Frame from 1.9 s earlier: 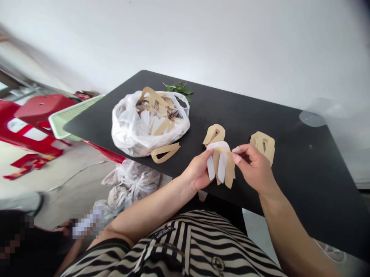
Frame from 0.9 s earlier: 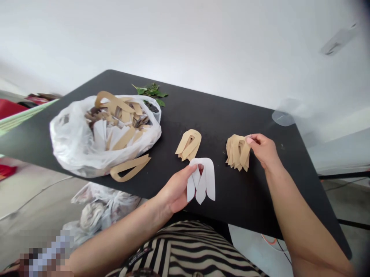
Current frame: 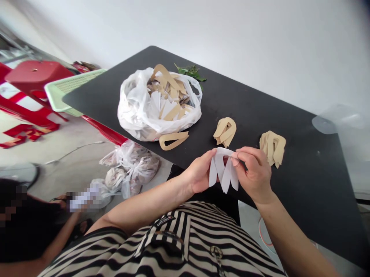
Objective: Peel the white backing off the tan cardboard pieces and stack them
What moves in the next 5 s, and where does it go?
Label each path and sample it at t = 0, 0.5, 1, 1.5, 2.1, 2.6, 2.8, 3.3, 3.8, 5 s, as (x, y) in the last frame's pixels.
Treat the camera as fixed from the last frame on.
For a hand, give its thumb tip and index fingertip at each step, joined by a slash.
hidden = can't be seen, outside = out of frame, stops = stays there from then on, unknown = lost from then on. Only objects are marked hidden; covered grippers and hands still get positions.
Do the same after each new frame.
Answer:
tan U-shaped piece with white back: (228, 167) (225, 170) (232, 163) (233, 163) (232, 164) (231, 162) (230, 161) (237, 165) (251, 169) (263, 156)
tan U-shaped cardboard piece: hidden hidden hidden hidden hidden (222, 161) (219, 163) (221, 158) (228, 163) (214, 169)
tan U-shaped piece with white back: (216, 167) (210, 170) (216, 164) (217, 168) (219, 173) (216, 177) (212, 175) (213, 174) (219, 176) (204, 179)
left hand: (216, 150)/(228, 156) (217, 153)/(220, 151) (228, 153)/(227, 154) (230, 155)/(232, 156) (226, 151)/(230, 156) (224, 149)/(225, 157) (221, 147)/(223, 154) (218, 144)/(219, 151) (226, 147)/(224, 153) (211, 151)/(209, 158)
right hand: (236, 160)/(233, 156) (231, 152)/(230, 149) (235, 151)/(235, 149) (235, 154)/(237, 152) (235, 157)/(238, 151) (234, 156)/(239, 151) (236, 157)/(239, 152) (247, 159)/(245, 153) (265, 167)/(260, 157) (283, 147)/(283, 133)

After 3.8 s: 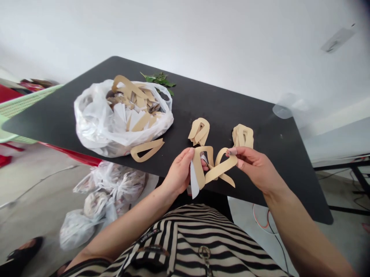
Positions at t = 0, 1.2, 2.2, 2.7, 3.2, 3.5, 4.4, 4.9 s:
tan U-shaped piece with white back: (223, 165) (229, 151) (203, 128) (200, 130) (201, 129) stops
tan U-shaped cardboard piece: (202, 163) (191, 172) (177, 152) (188, 146) (189, 143) (191, 139) (190, 143) (204, 159)
tan U-shaped piece with white back: (195, 178) (181, 185) (164, 160) (174, 151) (177, 147) (179, 144) (179, 152) (193, 171)
left hand: (197, 148)/(198, 154) (184, 155)/(185, 162) (170, 135)/(178, 135) (186, 128)/(191, 130) (191, 126)/(194, 128) (190, 123)/(191, 122) (187, 126)/(194, 129) (196, 145)/(202, 150)
right hand: (233, 160)/(228, 152) (241, 140)/(240, 127) (202, 118)/(200, 116) (197, 121)/(193, 120) (205, 134)/(209, 132) (205, 130)/(208, 129) (213, 128)/(211, 130) (212, 147)/(213, 148)

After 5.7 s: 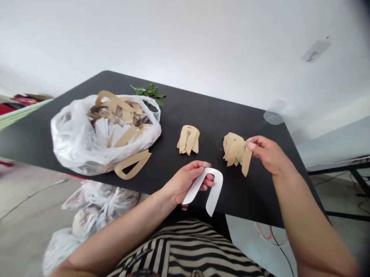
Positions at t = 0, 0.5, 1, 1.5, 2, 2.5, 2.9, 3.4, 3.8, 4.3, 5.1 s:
tan U-shaped cardboard piece: (240, 154) (235, 148) (235, 148) (235, 148) (235, 148) (235, 148) (235, 148) (235, 148) (235, 148) (235, 148) hidden
tan U-shaped piece with white back: (205, 187) (209, 178) (203, 186) (188, 169) (185, 139) stops
tan U-shaped piece with white back: (132, 165) (132, 165) (132, 165) (132, 165) (132, 165) (132, 165) (132, 165) (135, 172) (160, 182) (194, 171) (236, 145)
left hand: (204, 167)/(208, 167) (201, 164)/(206, 159) (182, 171)/(185, 159) (177, 176)/(179, 176) (180, 141)/(181, 134) (185, 136)/(186, 134) (135, 186)/(139, 176) (118, 195)/(119, 184) (132, 184)/(139, 171) (184, 177)/(185, 168) (230, 148)/(232, 142)
right hand: (246, 143)/(246, 144) (226, 159)/(222, 155) (210, 176)/(209, 169) (196, 168)/(199, 164) (192, 133)/(196, 131) (193, 133)/(196, 130) (168, 157)/(166, 153) (133, 186)/(135, 181) (159, 169)/(160, 166) (199, 156)/(200, 157) (237, 135)/(237, 137)

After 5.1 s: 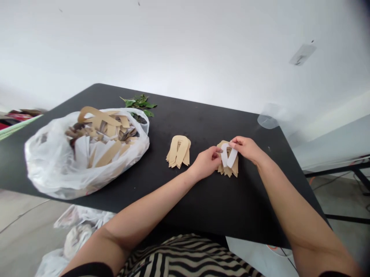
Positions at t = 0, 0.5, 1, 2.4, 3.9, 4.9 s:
tan U-shaped piece with white back: (229, 155) (226, 157) (229, 155) (229, 155) (179, 153) (177, 153)
left hand: (222, 160)/(224, 153) (222, 176)/(227, 171) (207, 184)/(212, 178) (218, 178)/(225, 171) (169, 158)/(168, 153) (163, 156)/(171, 153)
right hand: (230, 144)/(231, 146) (235, 144)/(235, 140) (234, 144)/(230, 141) (228, 159)/(229, 159) (185, 159)/(192, 154) (187, 155)/(186, 152)

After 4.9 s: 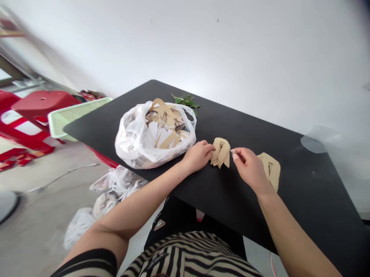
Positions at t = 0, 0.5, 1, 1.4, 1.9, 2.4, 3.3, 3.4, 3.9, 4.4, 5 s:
bunch of tan and white cardboard pieces: hidden hidden (161, 115) (161, 115) (162, 115) (162, 116) (163, 117) (165, 116) (187, 105) (204, 166) (214, 178)
left hand: (210, 150)/(216, 150) (199, 160)/(207, 153) (147, 168)/(156, 165) (154, 165)/(166, 161) (157, 161)/(155, 147) (156, 161)/(158, 148) (157, 161)/(158, 149) (157, 161)/(158, 148) (156, 155)/(159, 133) (195, 154)/(208, 151) (215, 183)/(217, 165)
right hand: (234, 155)/(231, 153) (230, 159)/(224, 153) (178, 152)/(172, 150) (183, 143)/(183, 145) (168, 114)/(171, 113) unknown

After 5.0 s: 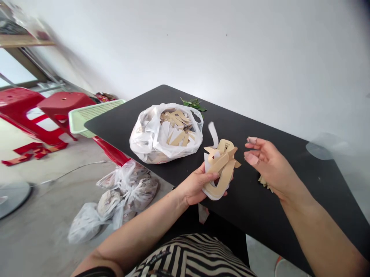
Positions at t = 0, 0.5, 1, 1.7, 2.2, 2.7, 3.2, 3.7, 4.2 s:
bunch of tan and white cardboard pieces: (220, 171) (206, 198) (216, 211) (248, 191) (238, 192) (231, 192) stops
tan U-shaped cardboard piece: hidden (216, 167) (232, 185) (278, 167) (274, 174) (271, 173) (282, 172) (274, 170) (272, 172)
left hand: (221, 176)/(222, 161) (202, 208)/(212, 198) (213, 219)/(225, 208) (238, 176)/(255, 182) (236, 187)/(239, 175) (229, 188)/(233, 179) (228, 188)/(235, 182) (228, 187)/(233, 180) (230, 195)/(234, 181)
right hand: (244, 154)/(248, 140) (230, 138)/(226, 139) (231, 165)/(231, 166) (282, 156)/(280, 151) (298, 160)/(295, 157) (270, 167)/(268, 165) (281, 161)/(279, 162) (273, 159)/(274, 159) (270, 158)/(266, 154)

